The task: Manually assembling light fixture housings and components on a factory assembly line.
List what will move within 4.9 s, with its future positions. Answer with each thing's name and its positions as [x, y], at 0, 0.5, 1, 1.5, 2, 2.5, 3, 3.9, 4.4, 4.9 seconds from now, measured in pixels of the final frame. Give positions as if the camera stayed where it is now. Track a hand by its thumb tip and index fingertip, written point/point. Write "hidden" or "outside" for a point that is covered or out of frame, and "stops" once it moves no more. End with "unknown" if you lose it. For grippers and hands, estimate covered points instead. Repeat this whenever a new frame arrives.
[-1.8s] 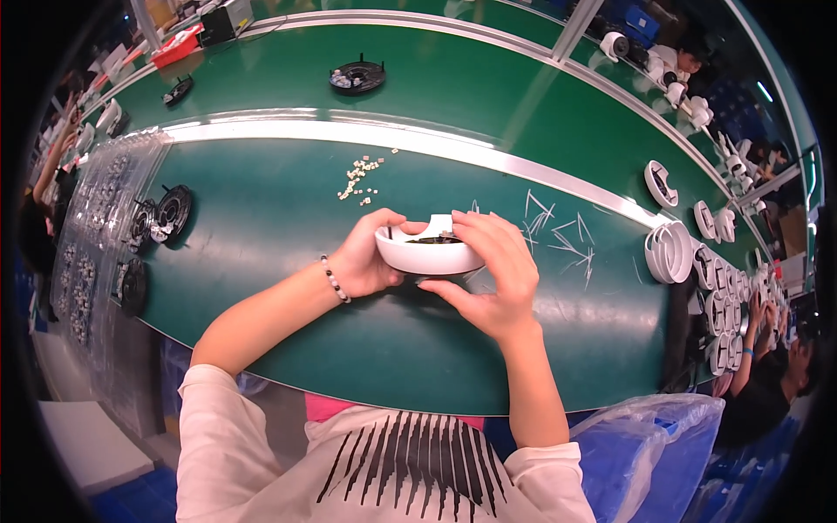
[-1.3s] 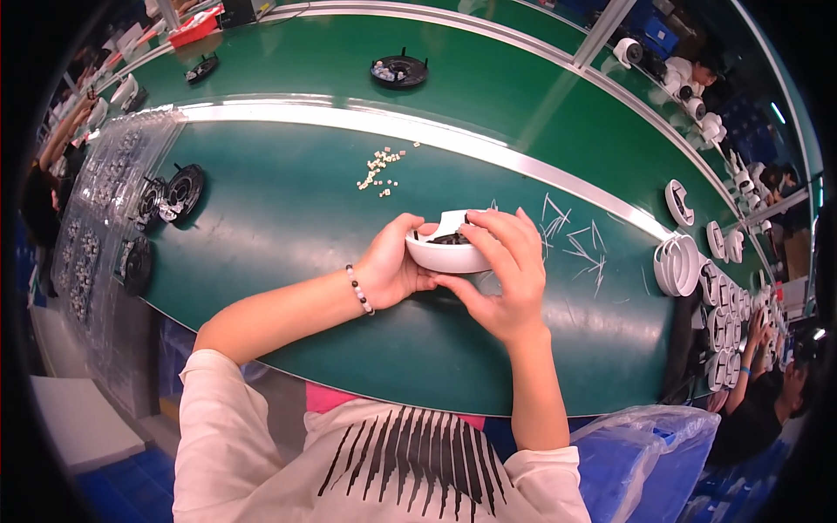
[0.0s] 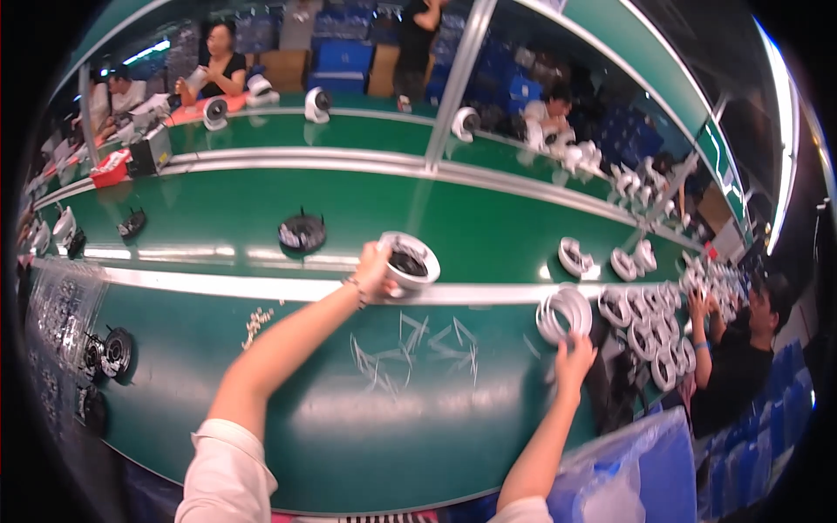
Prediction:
white plastic housing ring: [408, 261] [444, 255] stops
black round base with circuit board: [407, 263] [443, 254] stops
white plastic housing ring: [568, 312] [568, 310] [552, 296] [334, 430] [330, 402] [338, 352] [323, 359] [313, 364] [316, 352] [324, 351]
black round base with circuit board: [302, 233] [302, 233] [328, 235] [333, 290] [304, 300] [322, 347] [307, 357] [328, 360] [327, 352] [325, 346]
left hand: [388, 244]/[384, 248] [374, 202]/[363, 195] [324, 227]/[316, 202] [322, 286]/[317, 269] [297, 296]/[299, 273] [311, 314]/[361, 319] [309, 312]/[347, 316] [303, 311]/[359, 317] [319, 346]/[342, 311] [293, 295]/[329, 298]
right hand: [562, 341]/[572, 329] [558, 337]/[560, 333] [522, 332]/[528, 327] [323, 469]/[323, 453] [362, 430]/[381, 343] [350, 367]/[408, 311] [338, 375]/[398, 313] [319, 392]/[387, 322] [307, 377]/[381, 327] [343, 381]/[339, 356]

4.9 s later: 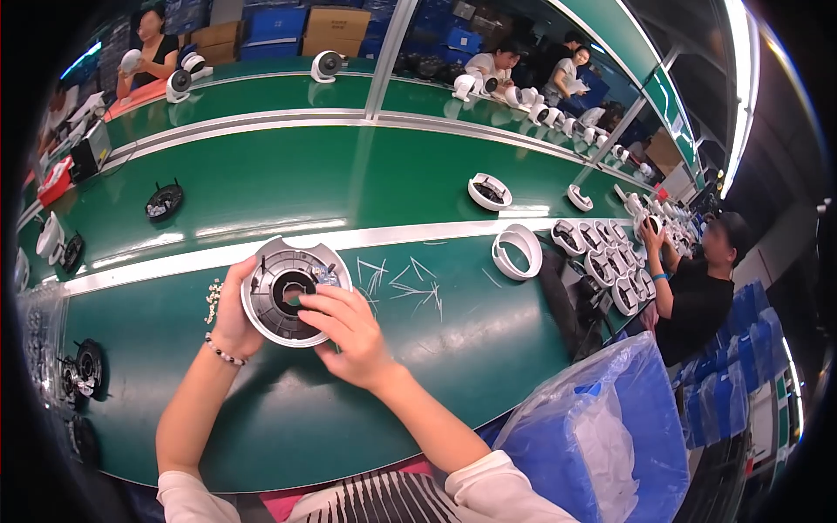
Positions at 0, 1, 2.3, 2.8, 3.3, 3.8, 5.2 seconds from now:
white plastic housing ring: [296, 292] [298, 310] [351, 181] [387, 194] stops
black round base with circuit board: [294, 293] [300, 312] [350, 181] [387, 194] stops
white plastic housing ring: [519, 250] [519, 250] [520, 252] [518, 255] [492, 231] [316, 373] [323, 307]
black round base with circuit board: [163, 201] [163, 201] [163, 201] [163, 201] [250, 180] [249, 201] [290, 313]
left hand: [251, 256]/[289, 253] [278, 266]/[285, 295] [306, 173]/[311, 193] [265, 145]/[254, 148] [244, 180]/[232, 170] [256, 213]/[253, 204] [280, 273]/[325, 278]
right hand: [315, 338]/[308, 310] [332, 345]/[309, 326] [500, 267]/[509, 261] [498, 262]/[507, 262] [473, 254]/[474, 254] [307, 431]/[302, 405] [307, 359]/[353, 257]

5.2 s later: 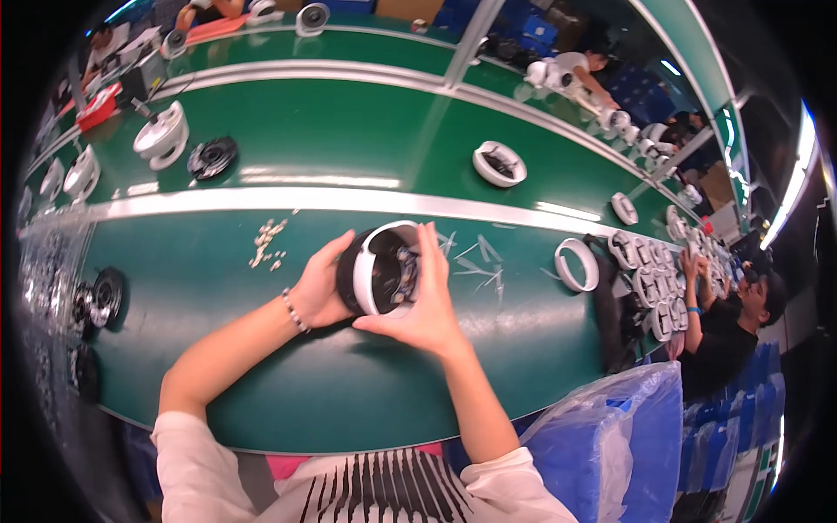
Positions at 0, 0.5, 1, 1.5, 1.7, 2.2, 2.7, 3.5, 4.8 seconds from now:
white plastic housing ring: [390, 271] [388, 267] [371, 281] [360, 274] [363, 267] [349, 209] [430, 158] hidden hidden
black round base with circuit board: [375, 272] [359, 270] [368, 282] [356, 272] [359, 264] [353, 207] [426, 156] hidden hidden
white plastic housing ring: [575, 264] [575, 264] [575, 264] [575, 264] [575, 264] [575, 264] [599, 264] [356, 364] [301, 289]
black round base with circuit board: [212, 157] [212, 157] [212, 157] [212, 157] [212, 157] [212, 157] [212, 157] [238, 175] [157, 335]
left hand: [350, 227]/[397, 241] [333, 220]/[383, 237] [344, 232]/[385, 246] [324, 222]/[383, 239] [343, 246]/[383, 235] [319, 178]/[347, 184] [406, 131]/[395, 125] [296, 149]/[293, 133] [257, 305]/[271, 293]
right hand: [362, 322]/[432, 225] [366, 315]/[432, 233] [344, 327]/[418, 235] [332, 321]/[401, 229] [320, 307]/[411, 233] [527, 243]/[547, 230] [579, 264]/[586, 268] [334, 412]/[333, 378] [271, 350]/[332, 249]

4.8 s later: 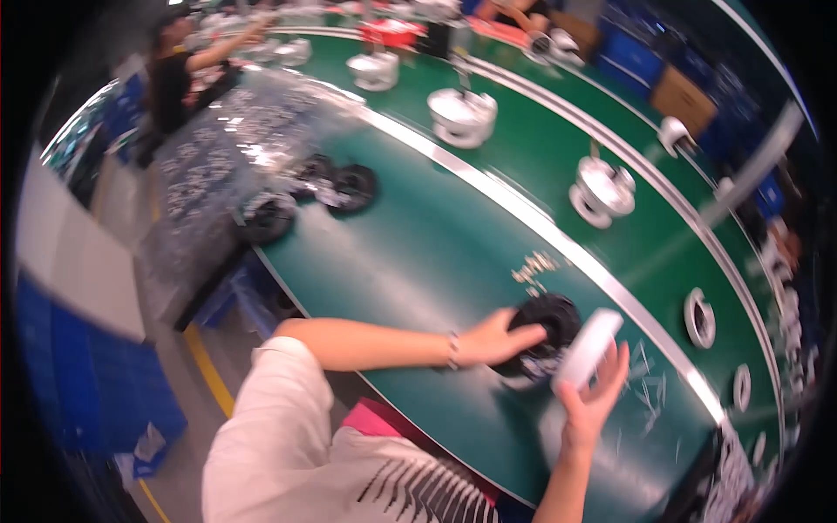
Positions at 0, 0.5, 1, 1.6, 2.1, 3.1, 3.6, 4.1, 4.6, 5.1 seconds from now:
white plastic housing ring: [587, 353] [533, 358] [532, 338] [517, 341] [491, 331] [471, 324] [470, 337] [463, 331] [454, 325] [456, 314]
black round base with circuit board: [536, 337] [507, 357] [494, 328] [476, 329] [471, 308] [450, 309] [442, 320] [447, 310] stops
left hand: [540, 335]/[545, 330] [532, 299]/[552, 342] [506, 286]/[541, 305] [498, 271]/[520, 303] [472, 254]/[503, 286] [458, 250]/[480, 283] [460, 257]/[474, 296] [445, 224]/[479, 281] [435, 256]/[464, 275] [438, 232]/[467, 263]
right hand: [554, 385]/[622, 341] [488, 399]/[582, 327] [481, 373]/[573, 316] [453, 373]/[558, 299] [440, 362]/[550, 282] [423, 351]/[513, 257] [423, 366]/[500, 258] [413, 345]/[475, 250] [412, 340]/[474, 252] [438, 311]/[443, 278]

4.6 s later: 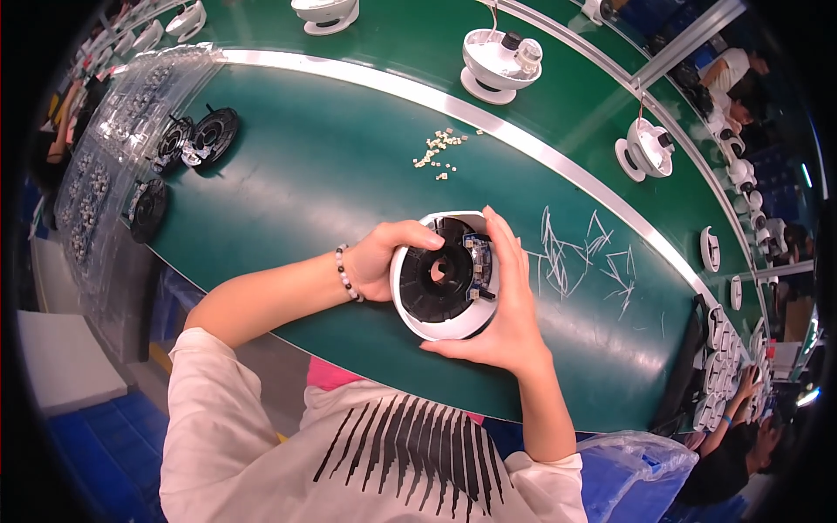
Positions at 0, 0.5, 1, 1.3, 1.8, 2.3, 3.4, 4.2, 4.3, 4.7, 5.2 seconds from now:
white plastic housing ring: [447, 276] [446, 260] [475, 240] [475, 233] [458, 237] [490, 68] [523, 73] stops
black round base with circuit board: [442, 271] [441, 262] [467, 266] [467, 264] [454, 265] [486, 83] [524, 74] stops
thin white packing sheet: hidden hidden hidden hidden hidden [611, 511] [611, 511] [560, 481] [567, 479] [666, 496] [653, 388]
left hand: [434, 232]/[472, 243] [423, 190]/[467, 222] [421, 200]/[467, 251] [421, 222]/[438, 158] [443, 256]/[454, 203] [495, 86]/[508, 71] [416, 353]/[446, 365] [460, 330]/[478, 331] [469, 329]/[488, 333] [586, 490]/[686, 475] [574, 428]/[608, 420]
right hand: [432, 341]/[490, 220] [455, 300]/[462, 270] [493, 279]/[522, 241] [501, 281]/[524, 231] [478, 278]/[508, 226] [301, 485]/[294, 439] outside/[490, 507] [554, 498]/[556, 499] [581, 508]/[581, 508] [641, 517]/[661, 506] [629, 484]/[675, 430]

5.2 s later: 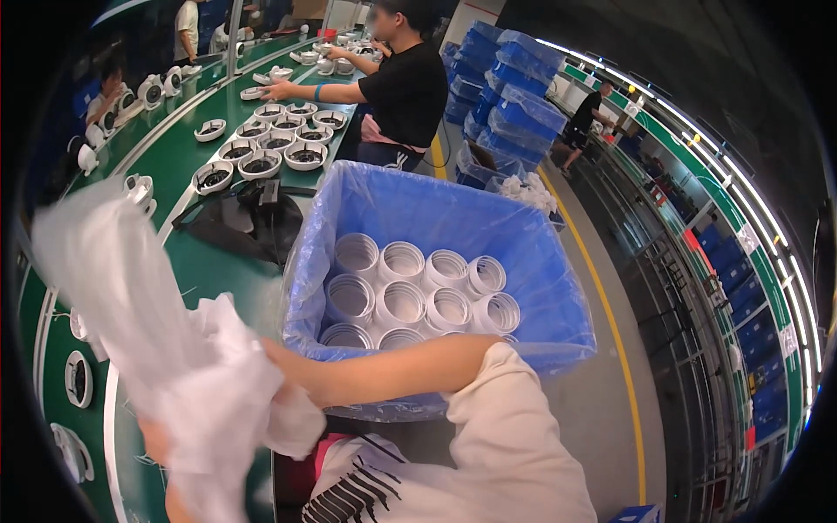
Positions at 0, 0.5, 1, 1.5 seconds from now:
thin white packing sheet: [177, 360] [220, 361] [244, 421] [190, 418]
left hand: [230, 418]/[218, 385] [259, 429]/[234, 367] [240, 448]/[206, 356] [139, 410]/[156, 352]
right hand: [237, 380]/[194, 326] [246, 403]/[210, 322] [243, 420]/[190, 388] [215, 457]/[167, 409]

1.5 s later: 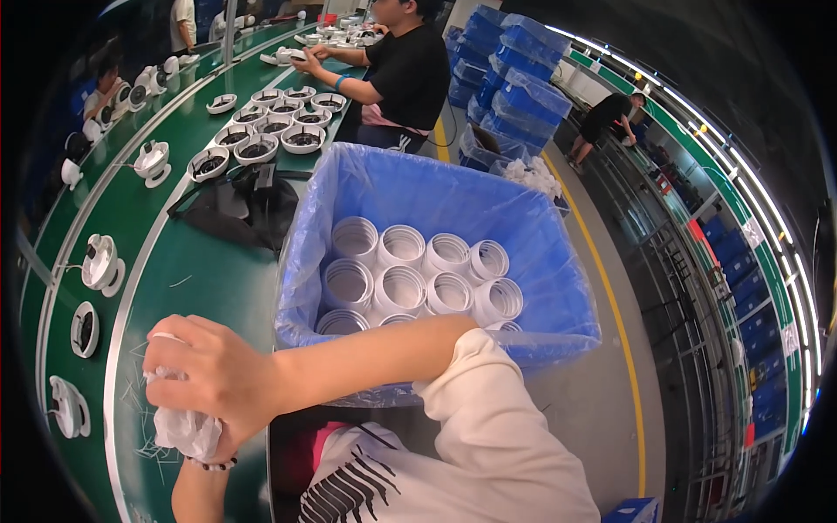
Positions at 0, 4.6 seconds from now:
right hand: [204, 445]/[155, 397] [173, 279]/[164, 213]

